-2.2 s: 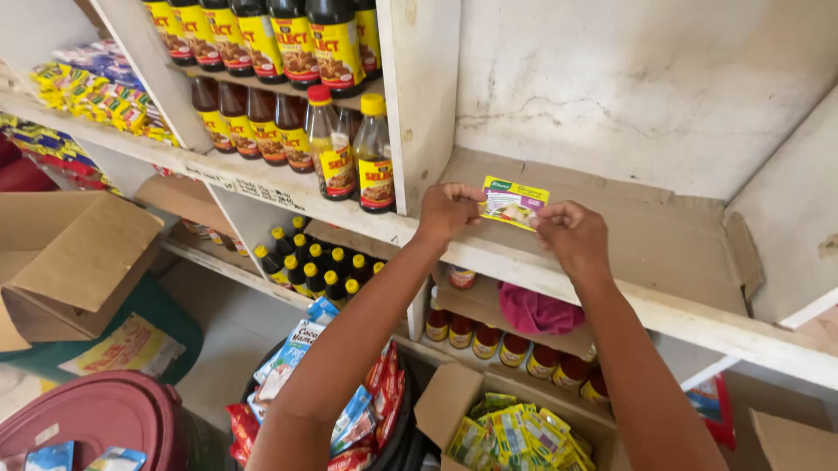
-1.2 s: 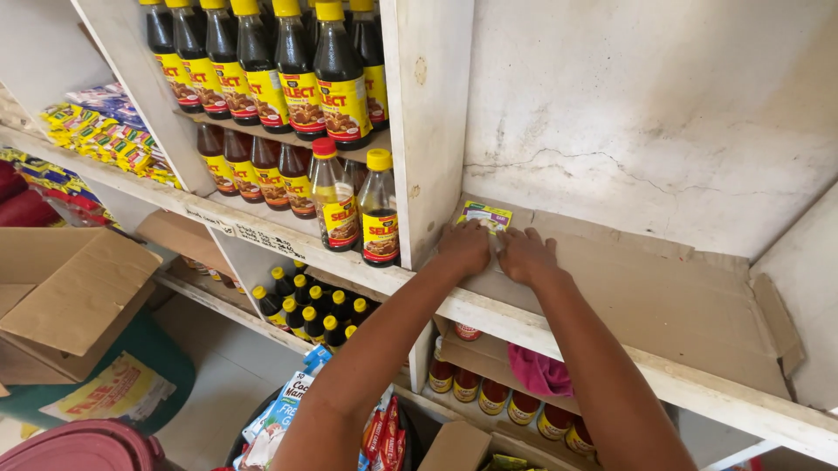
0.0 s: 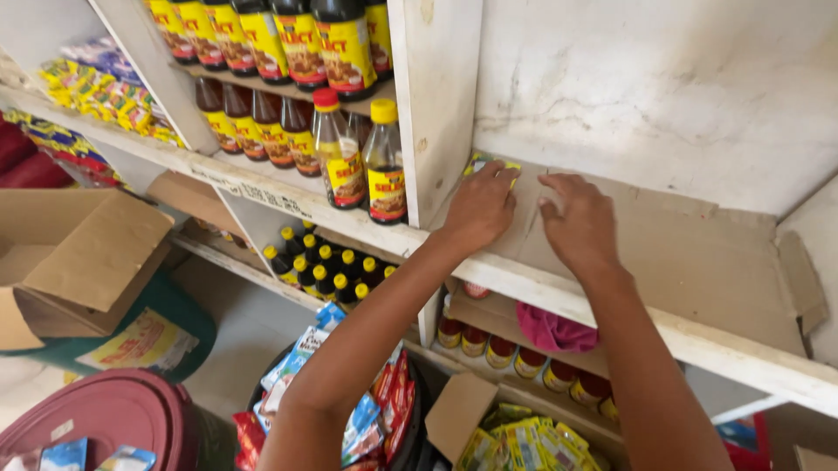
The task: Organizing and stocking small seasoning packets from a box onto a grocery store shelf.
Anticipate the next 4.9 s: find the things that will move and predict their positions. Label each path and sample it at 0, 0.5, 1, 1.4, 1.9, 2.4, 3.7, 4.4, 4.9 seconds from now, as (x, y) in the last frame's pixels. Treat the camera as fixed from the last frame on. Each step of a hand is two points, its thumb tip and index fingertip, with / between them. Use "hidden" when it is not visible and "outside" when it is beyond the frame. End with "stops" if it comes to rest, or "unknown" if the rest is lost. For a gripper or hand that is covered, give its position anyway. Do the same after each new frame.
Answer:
yellow and blue Knorr seasoning packet: hidden hidden hidden (545, 449) (543, 455) (536, 452) (523, 190) (491, 187) (489, 190)
left hand: (509, 196)/(515, 173) (515, 417)/(526, 410) outside outside (520, 458)/(519, 451) (520, 452)/(518, 446) (487, 179)/(491, 179) (480, 202)/(482, 200) (483, 205)/(484, 201)
right hand: (543, 203)/(542, 179) (553, 424)/(551, 414) outside/(541, 441) (557, 470)/(541, 447) (560, 463)/(556, 456) (549, 455)/(548, 454) (540, 207)/(543, 197) (515, 205)/(509, 199) (505, 217)/(504, 198)

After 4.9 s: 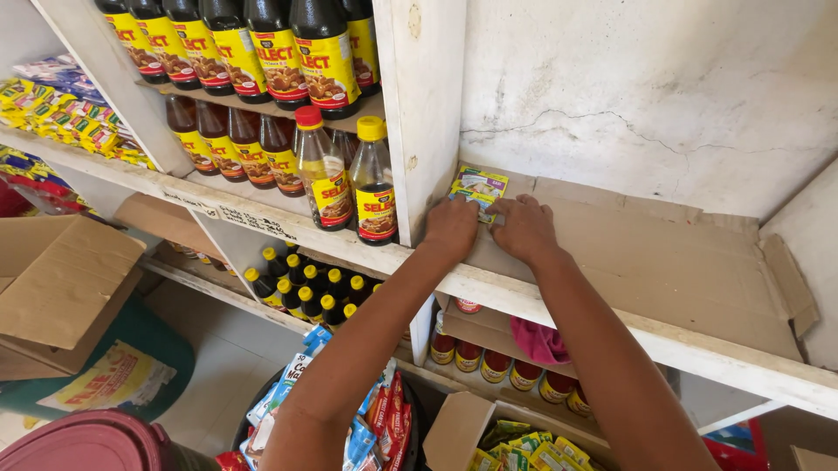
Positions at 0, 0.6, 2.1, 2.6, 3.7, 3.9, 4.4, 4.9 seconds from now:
yellow and purple Knorr seasoning packet: hidden hidden (559, 459) (550, 465) (532, 434) (519, 464) (525, 349) (489, 213)
left hand: (469, 218)/(470, 213) (473, 206)/(476, 202) outside outside (504, 437)/(508, 439) (516, 440)/(501, 384) (489, 340)/(490, 334) (458, 197)/(458, 199)
right hand: (492, 229)/(490, 211) (524, 207)/(508, 186) outside/(575, 448) (548, 467)/(548, 470) (562, 453)/(549, 447) (543, 448)/(538, 439) (554, 384)/(547, 387) (510, 217)/(519, 212)

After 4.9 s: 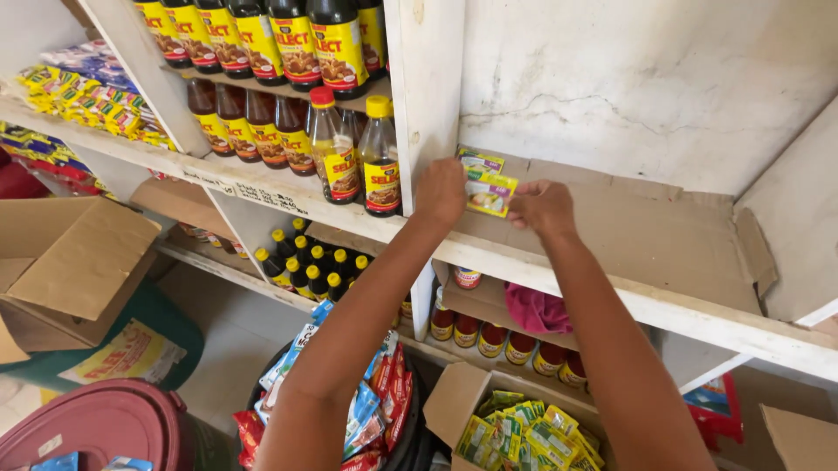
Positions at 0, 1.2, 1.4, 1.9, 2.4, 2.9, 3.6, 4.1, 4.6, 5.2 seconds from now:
yellow and purple Knorr seasoning packet: (488, 194) (463, 214) (462, 214) (475, 214) stops
yellow and green Knorr seasoning packet: hidden hidden hidden hidden hidden (526, 452) (540, 427) (529, 413) (520, 376) (512, 201)
left hand: (460, 178)/(460, 180) (452, 229)/(449, 227) (450, 229)/(449, 227) (422, 248)/(442, 220) (475, 415)/(488, 407) (509, 460)/(503, 442) (538, 428)/(534, 423) (521, 409)/(522, 411) (496, 371)/(494, 374) (479, 195)/(479, 186)
right hand: (509, 198)/(517, 193) (484, 218)/(477, 214) (481, 218)/(476, 214) (526, 211)/(524, 199) (567, 421)/(570, 410) (525, 466)/outside (563, 449)/(559, 451) (545, 429)/(547, 431) (545, 383)/(543, 384) (538, 214)/(538, 219)

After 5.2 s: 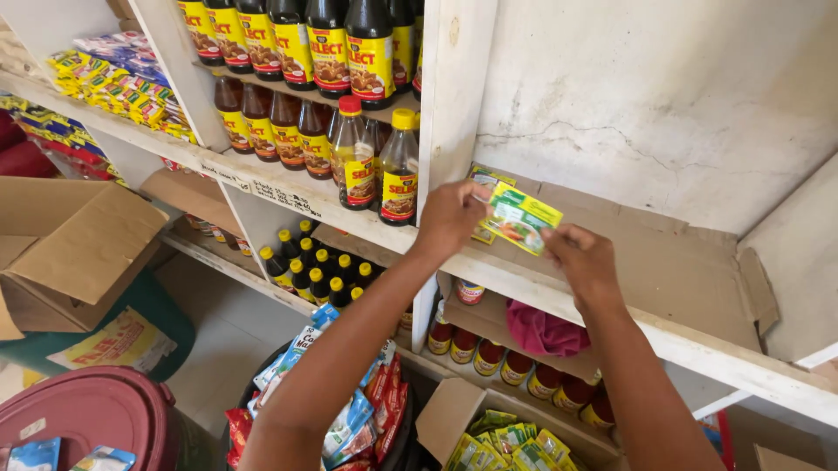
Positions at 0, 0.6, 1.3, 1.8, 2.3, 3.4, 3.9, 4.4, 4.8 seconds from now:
yellow and green Knorr seasoning packet: (520, 218) (478, 242) (478, 242) (508, 209) (557, 205) (540, 201) (536, 197) stops
left hand: (488, 209)/(488, 200) (453, 221)/(454, 221) (455, 236)/(454, 238) (466, 219)/(468, 217) (497, 241)/(489, 233) (540, 224)/(534, 203) (543, 222)/(532, 198) (523, 205)/(508, 186) (521, 208)/(509, 187)
right hand: (545, 233)/(545, 238) (486, 249)/(494, 250) (487, 249)/(499, 256) (528, 224)/(533, 223) (575, 216)/(580, 220) (563, 207)/(568, 213) (547, 220)/(548, 203) (536, 217)/(539, 198) (533, 215)/(539, 199)

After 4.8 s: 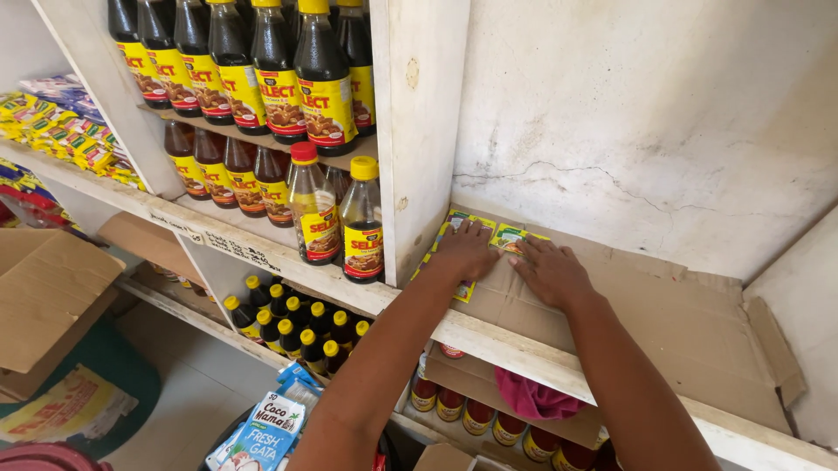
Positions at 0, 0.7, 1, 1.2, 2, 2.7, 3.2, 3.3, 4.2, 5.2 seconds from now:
yellow and green Knorr seasoning packet: hidden hidden hidden hidden outside outside outside outside (550, 223) (518, 257)
left hand: (501, 252)/(487, 228) (502, 252)/(489, 227) (527, 262)/(519, 234) (566, 317)/(577, 290) outside outside outside outside (520, 216)/(511, 212) (486, 233)/(481, 232)
right hand: (513, 260)/(520, 242) (517, 258)/(521, 238) (550, 249)/(549, 231) (579, 296)/(575, 276) outside outside outside outside (575, 238)/(581, 244) (540, 264)/(552, 275)

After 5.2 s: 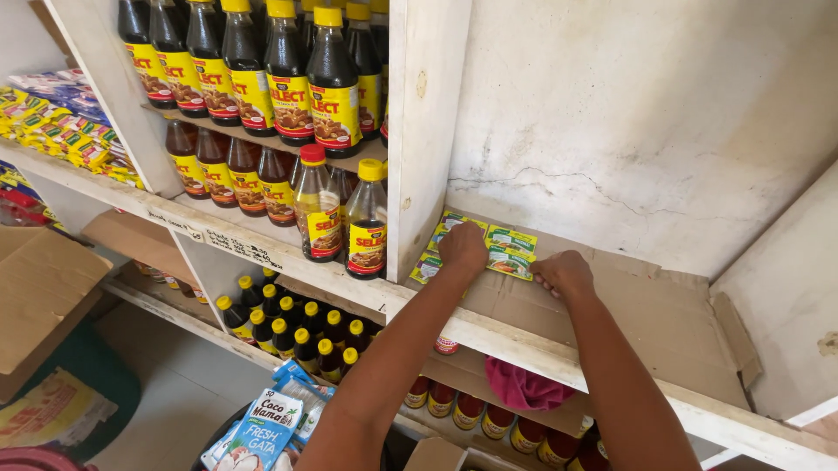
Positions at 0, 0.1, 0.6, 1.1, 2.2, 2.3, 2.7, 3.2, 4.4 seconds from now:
left hand: (479, 240)/(474, 239) (481, 242)/(476, 240) (479, 248)/(479, 245) (483, 233)/(476, 235) outside outside outside outside outside
right hand: (530, 270)/(541, 281) (530, 271)/(543, 281) (528, 271)/(542, 282) (529, 269)/(544, 281) outside outside outside outside outside

